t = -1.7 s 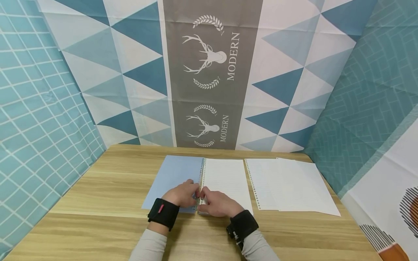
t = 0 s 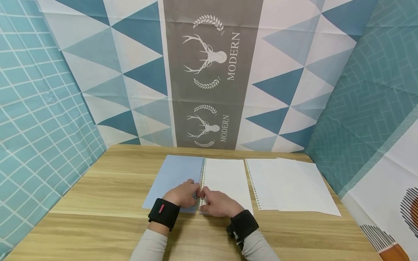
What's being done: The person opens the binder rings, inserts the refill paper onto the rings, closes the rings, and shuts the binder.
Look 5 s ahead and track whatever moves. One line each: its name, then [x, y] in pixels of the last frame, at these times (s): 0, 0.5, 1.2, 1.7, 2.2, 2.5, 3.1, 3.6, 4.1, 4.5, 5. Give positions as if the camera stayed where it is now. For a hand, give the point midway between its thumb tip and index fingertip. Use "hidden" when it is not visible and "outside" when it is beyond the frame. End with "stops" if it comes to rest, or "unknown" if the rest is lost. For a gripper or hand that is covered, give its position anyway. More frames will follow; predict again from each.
left hand: [192, 203] [191, 202] [192, 202] [193, 202] [194, 199] [194, 199] [196, 189] [201, 176] stops
right hand: [195, 207] [196, 207] [196, 206] [196, 206] [196, 203] [197, 205] [199, 204] [198, 200] [202, 173] stops

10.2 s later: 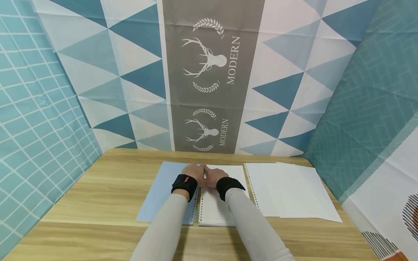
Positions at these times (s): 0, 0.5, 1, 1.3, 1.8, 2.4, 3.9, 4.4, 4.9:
left hand: [200, 175] [200, 175] [199, 176] [198, 179] [197, 183] [196, 196] [197, 203] stops
right hand: [199, 174] [199, 173] [198, 175] [196, 179] [197, 201] [199, 208] [203, 214] unknown

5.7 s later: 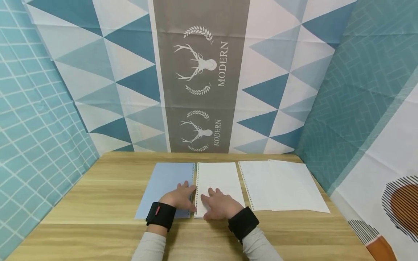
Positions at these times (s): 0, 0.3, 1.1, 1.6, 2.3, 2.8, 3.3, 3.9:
left hand: [192, 200] [192, 200] [205, 180] [215, 168] [228, 176] [236, 188] [246, 205] [249, 233]
right hand: [198, 209] [201, 209] [234, 169] [237, 157] [268, 153] [299, 166] [309, 192] [310, 201]

